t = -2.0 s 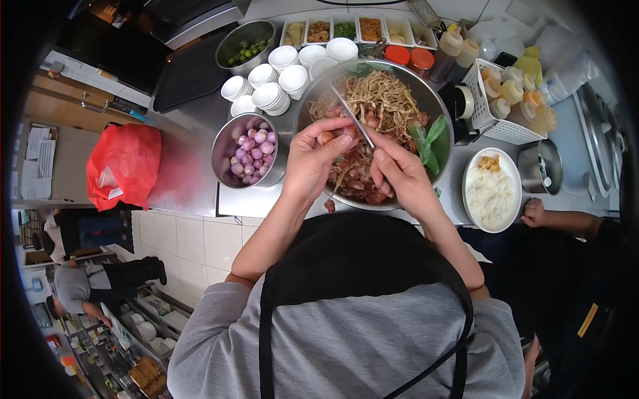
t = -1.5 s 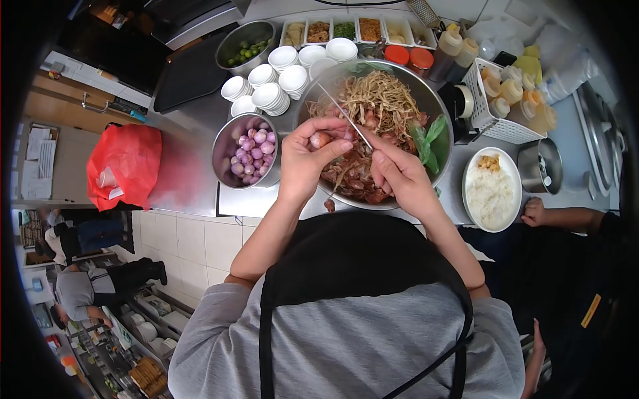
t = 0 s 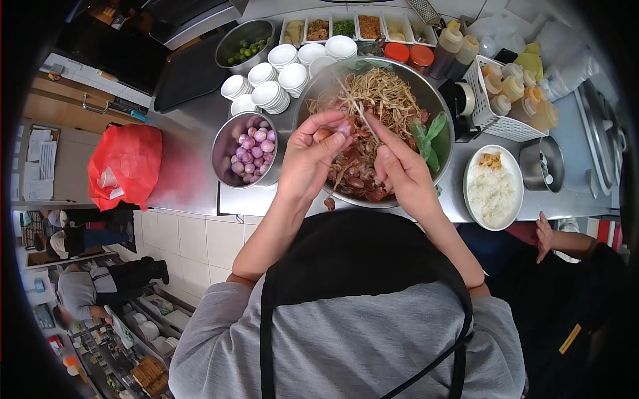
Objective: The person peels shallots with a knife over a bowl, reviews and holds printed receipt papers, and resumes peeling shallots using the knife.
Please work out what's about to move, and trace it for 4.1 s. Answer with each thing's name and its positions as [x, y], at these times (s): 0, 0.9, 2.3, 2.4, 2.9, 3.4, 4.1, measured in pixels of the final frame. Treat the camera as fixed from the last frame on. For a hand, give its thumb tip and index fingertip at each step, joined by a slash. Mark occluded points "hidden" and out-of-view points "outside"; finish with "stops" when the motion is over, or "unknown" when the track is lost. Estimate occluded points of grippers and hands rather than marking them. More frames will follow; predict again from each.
small kitchen knife: [365, 122] [364, 131] [357, 130] [365, 124] [360, 138] [354, 136] [373, 147]
small purple shallot: [342, 130] [346, 133] [347, 132] [348, 131] [348, 135] [347, 142] [236, 143]
left hand: [339, 136]/[338, 115] [342, 140]/[344, 121] [345, 139]/[343, 124] [343, 138]/[342, 121] [341, 139]/[342, 122] [344, 147]/[344, 132] [237, 150]/[235, 139]
right hand: [380, 150]/[370, 119] [374, 157]/[365, 125] [375, 157]/[366, 127] [381, 154]/[370, 126] [379, 162]/[371, 125] [373, 165]/[363, 138] [391, 174]/[384, 155]

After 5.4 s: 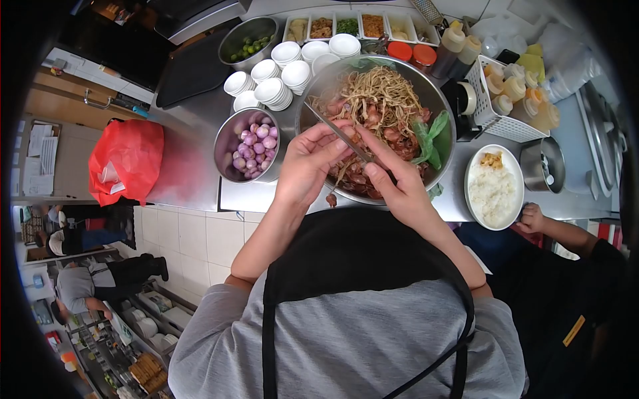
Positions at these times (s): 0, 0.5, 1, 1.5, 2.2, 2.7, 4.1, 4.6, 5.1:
small kitchen knife: [351, 145] [355, 136] [354, 126] [383, 113] [356, 143] [360, 133] [351, 139] [352, 131] [368, 119]
round shallot: [342, 143] [348, 144] [352, 133] [351, 137] [348, 140] [349, 139] [347, 135] [344, 136] [341, 131]
right hand: [369, 169]/[364, 130] [369, 161]/[366, 133] [375, 155]/[366, 131] [397, 147]/[391, 120] [380, 168]/[363, 138] [382, 164]/[365, 137] [377, 164]/[362, 133] [377, 158]/[369, 124] [385, 150]/[375, 121]

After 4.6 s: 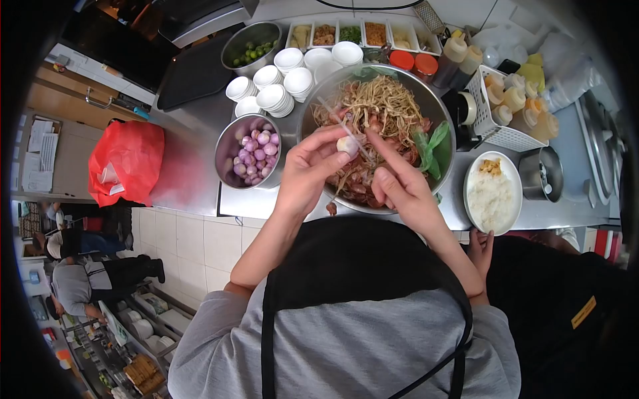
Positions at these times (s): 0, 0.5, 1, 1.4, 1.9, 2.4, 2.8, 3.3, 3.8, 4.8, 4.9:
small kitchen knife: [355, 143] [371, 130] [363, 134] [384, 136] [351, 147] [352, 147] [370, 130] [353, 139] [351, 141] [358, 133] [356, 145]
left hand: [344, 154]/[348, 130] [337, 145]/[344, 125] [336, 143]/[344, 127] [328, 140]/[339, 125] [335, 143]/[346, 130] [336, 143]/[342, 129] [337, 143]/[343, 127] [338, 143]/[340, 127] [335, 142]/[341, 127] [347, 153]/[345, 128] [347, 153]/[345, 128]
right hand: [380, 170]/[372, 136] [387, 161]/[378, 132] [380, 166]/[368, 139] [400, 157]/[393, 133] [375, 174]/[365, 146] [374, 170]/[365, 139] [385, 164]/[376, 137] [375, 171]/[361, 145] [373, 170]/[361, 141] [383, 163]/[375, 130] [382, 166]/[374, 133]

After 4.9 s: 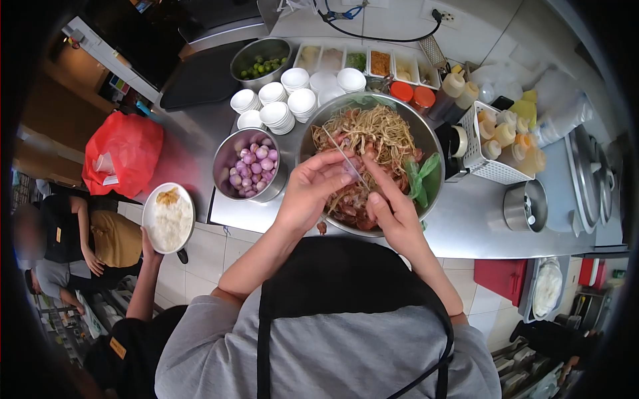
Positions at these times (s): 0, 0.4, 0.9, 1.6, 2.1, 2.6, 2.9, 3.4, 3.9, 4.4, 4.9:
small kitchen knife: [354, 171] [382, 166] [374, 172] [401, 161] [372, 168] [378, 181] stops
round shallot: [352, 168] [357, 170] [364, 165] [259, 148] hidden hidden hidden hidden hidden hidden hidden
long printed receipt: hidden hidden hidden hidden outside outside outside [399, 126] [450, 139] [449, 139] [464, 141]
crumpled green cloth: [403, 235] [403, 235] [403, 235] [403, 235] [403, 235] [403, 235] [403, 235] [403, 235] [403, 235] [413, 224] [416, 231]
left hand: [345, 177]/[345, 153] [351, 176]/[357, 154] [359, 176]/[363, 156] [264, 157]/[263, 138] outside outside outside [360, 136]/[353, 98] [378, 248]/[380, 244] [404, 233]/[407, 228] [426, 250]/[436, 236]
right hand: [376, 192]/[371, 160] [395, 190]/[389, 165] [388, 196]/[383, 163] [408, 180]/[408, 158] [387, 183]/[382, 164] [403, 164]/[401, 159] [412, 161]/[413, 148] [412, 136]/[445, 103] [464, 148]/[491, 117] [466, 143]/[483, 109] [478, 145]/[488, 113]

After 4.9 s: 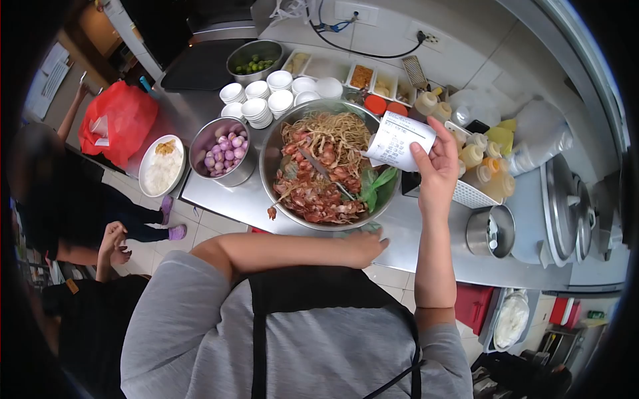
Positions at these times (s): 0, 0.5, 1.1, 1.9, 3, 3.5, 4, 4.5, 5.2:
long printed receipt: [401, 142] [439, 163] [420, 163] [363, 141] [365, 144] [348, 138] [354, 128] [289, 102] [85, 186]
printed order slip: hidden hidden hidden hidden hidden hidden [313, 141] [333, 155] [340, 155]
left hand: [369, 252]/[382, 241] [359, 247]/[359, 241] [358, 180]/[361, 183] [340, 150]/[336, 150] [322, 136]/[332, 141] [320, 125]/[333, 123] [305, 127]/[318, 129] [312, 120]/[333, 118] [305, 88]/[354, 106]
right hand: [414, 146]/[430, 118] [450, 167]/[465, 145] [431, 166]/[446, 143] [370, 141]/[382, 111] [371, 143]/[390, 112] [353, 156]/[379, 113] [372, 138]/[399, 100] [290, 89]/[313, 42] [363, 149]/[377, 112]

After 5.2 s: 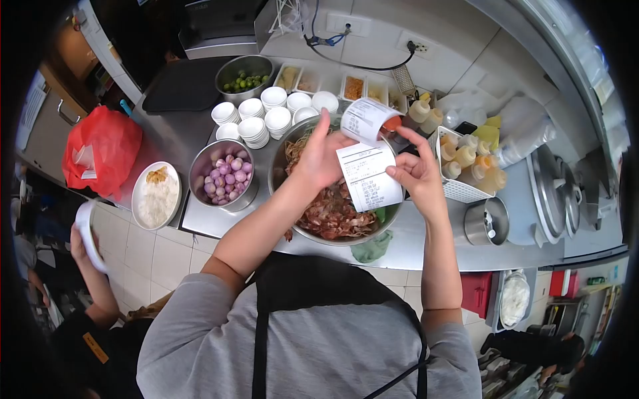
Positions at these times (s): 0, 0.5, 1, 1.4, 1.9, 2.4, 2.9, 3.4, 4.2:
printed order slip: [368, 177] [366, 166] [371, 158] outside outside outside outside hidden hidden
short printed order slip: [367, 121] [354, 120] [327, 90] [248, 72] [266, 52] [418, 231] [436, 346] outside outside
left hand: [325, 110]/[370, 125] [337, 105]/[336, 93] [303, 89]/[294, 66] [226, 85]/[228, 72] [240, 56]/[249, 31] outside [426, 331]/[425, 322] outside unknown
right hand: [389, 170]/[399, 133] [384, 161]/[390, 137] [385, 155]/[381, 145] outside [294, 74]/[324, 27] [428, 246]/[440, 233] [440, 354]/[441, 345] outside outside

